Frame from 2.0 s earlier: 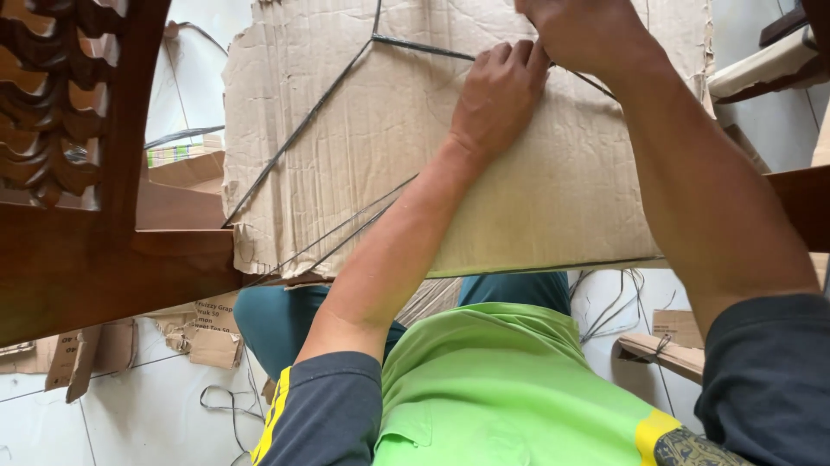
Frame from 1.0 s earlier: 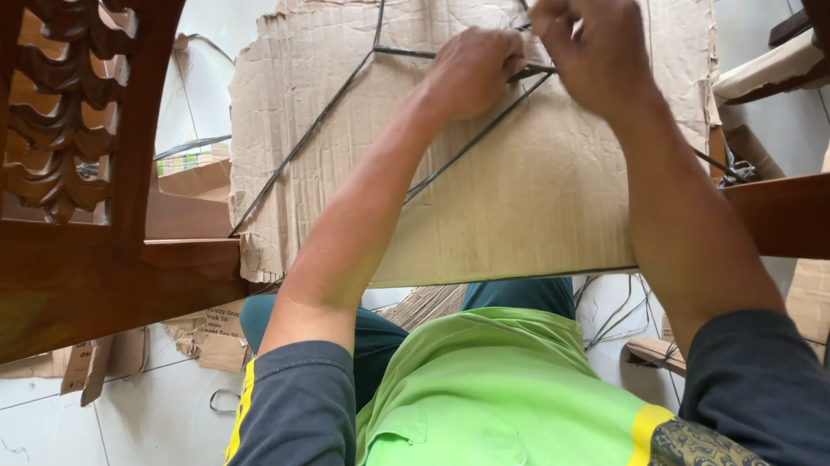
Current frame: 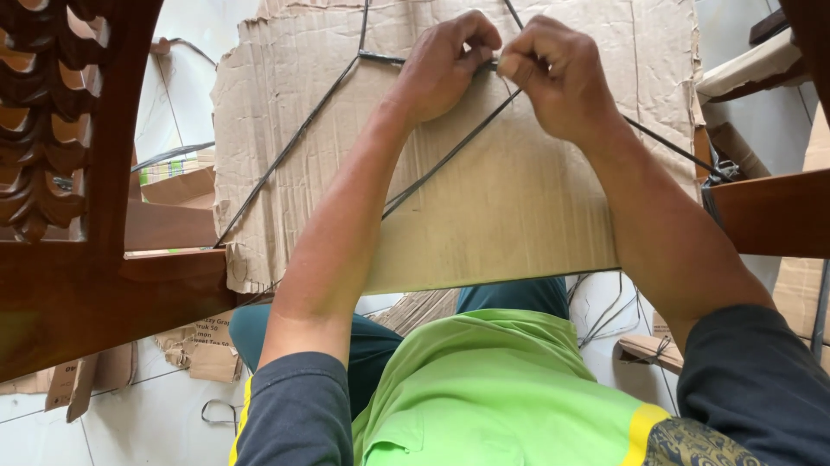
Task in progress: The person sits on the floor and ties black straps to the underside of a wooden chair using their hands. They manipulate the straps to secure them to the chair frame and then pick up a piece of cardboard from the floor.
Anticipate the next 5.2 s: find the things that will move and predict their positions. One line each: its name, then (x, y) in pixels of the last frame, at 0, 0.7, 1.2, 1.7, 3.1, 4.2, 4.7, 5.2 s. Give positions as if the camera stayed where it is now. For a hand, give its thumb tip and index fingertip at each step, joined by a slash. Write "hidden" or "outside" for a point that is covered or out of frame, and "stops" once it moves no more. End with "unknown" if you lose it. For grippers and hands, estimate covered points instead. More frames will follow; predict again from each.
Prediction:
black plastic strap: (493, 65) (505, 68) (502, 69) (493, 73) (482, 74) (470, 72) stops
left hand: (486, 54)/(497, 55) (510, 49)/(493, 78) (486, 48)/(485, 64) (481, 92)/(487, 84) (467, 55)/(462, 60) (466, 41)/(451, 30) (482, 97)/(467, 84) (476, 92)/(458, 96)
right hand: (497, 57)/(511, 69) (535, 10)/(551, 20) (516, 76)/(517, 71) (511, 78)/(510, 72) (501, 69)/(505, 81) (491, 68)/(488, 78) stops

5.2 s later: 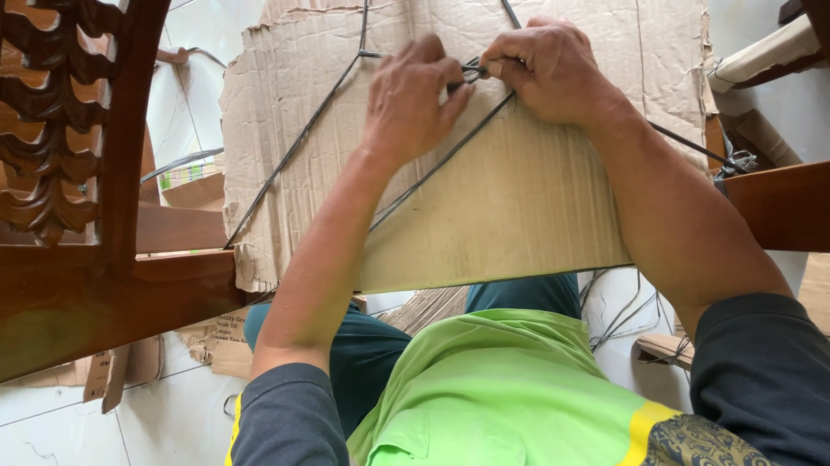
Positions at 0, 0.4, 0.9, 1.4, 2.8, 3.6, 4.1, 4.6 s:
black plastic strap: (472, 70) (463, 57) (462, 66) (469, 67) (434, 67) stops
left hand: (472, 88)/(455, 92) (450, 27)/(433, 43) (440, 37)/(433, 43) (471, 89)/(464, 67) (388, 68)/(374, 48) (88, 308)/(11, 373) (126, 319)/(85, 274) (125, 315)/(100, 271)
right hand: (489, 64)/(486, 71) (488, 68)/(474, 42) (485, 65)/(474, 64) (485, 62)/(476, 66) (516, 26)/(499, 16) unknown

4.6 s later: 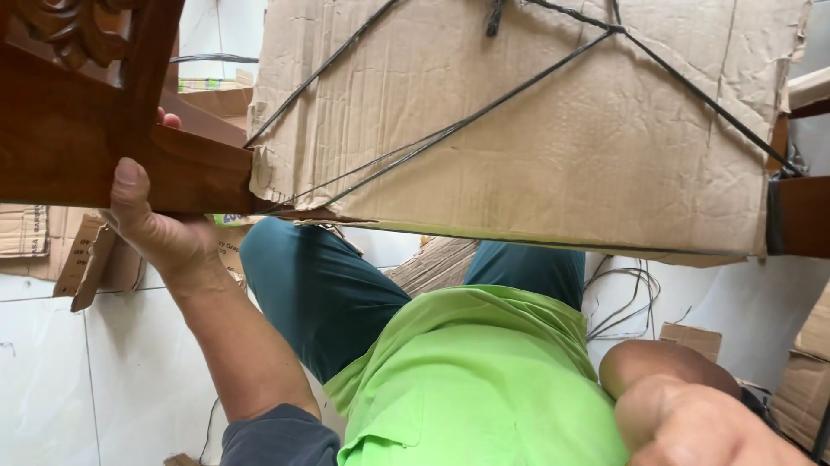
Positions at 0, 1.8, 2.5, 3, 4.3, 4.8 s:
carved wooden chair wrapped in cardboard: (493, 116) (482, 121) (476, 138) (442, 180) (496, 120) (500, 118)
folded cardboard piece with red print: hidden (314, 278) (314, 278) (314, 278) (367, 310) (364, 313)
left hand: (136, 162)/(114, 114) (162, 166)/(170, 138) unknown
right hand: (663, 432)/outside (594, 188)/(588, 181) (594, 179)/(587, 171) (602, 189)/(598, 179) (593, 200)/(594, 181) (582, 196)/(589, 180)

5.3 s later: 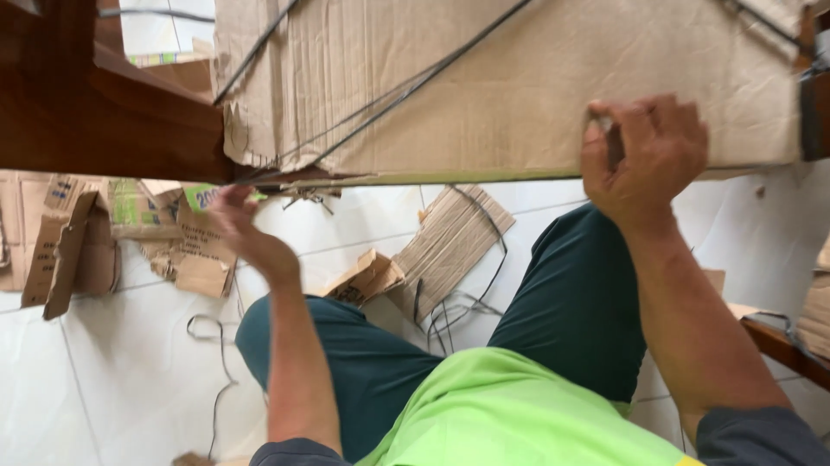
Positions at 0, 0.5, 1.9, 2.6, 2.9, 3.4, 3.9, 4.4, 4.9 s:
carved wooden chair wrapped in cardboard: (486, 65) (476, 101) (389, 88) stops
folded cardboard piece with red print: (362, 280) (344, 274) (499, 318) outside outside outside (56, 116) hidden hidden
long black plastic strap: (469, 304) (469, 304) (469, 304) (469, 304) (469, 304) (469, 304) (489, 262) (471, 230) (408, 248)
left hand: (226, 204)/(237, 188) (365, 271)/(350, 246) (445, 270)/(427, 207) (127, 296)/outside outside (98, 83)/outside (164, 55)/(83, 56) outside outside
right hand: (597, 122)/(597, 101) (592, 119)/(598, 102) (534, 312)/(518, 245) (150, 301)/(130, 257) outside (351, 242)/(348, 236) (486, 237)/(503, 229) (464, 244)/(471, 245) (425, 230)/(405, 243)

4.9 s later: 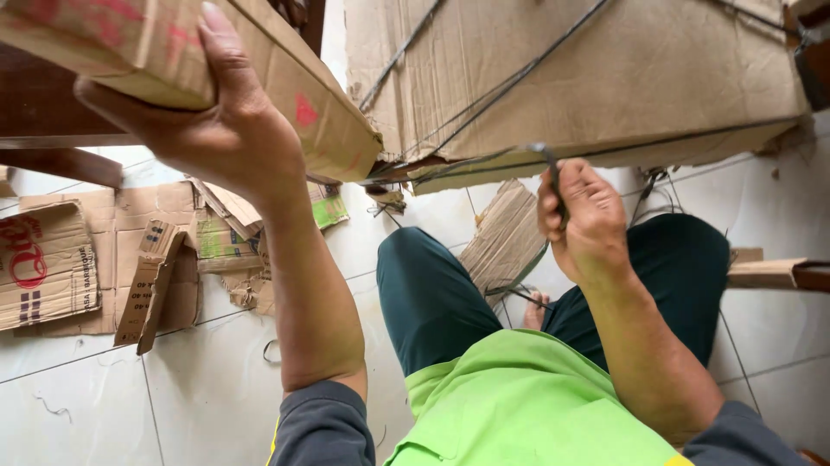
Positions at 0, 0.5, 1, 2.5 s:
folded cardboard piece with red print: (253, 80) (225, 86) (257, 83) (245, 80)
long black plastic strap: (554, 181) (444, 75) (486, 83) (401, 101)
left hand: (210, 34)/(73, 79) (213, 36)/(128, 50) (216, 42)/(88, 90) (77, 50)/(101, 50)
right hand: (564, 168)/(546, 182) (475, 78)/(459, 60) (488, 93)/(499, 49) outside

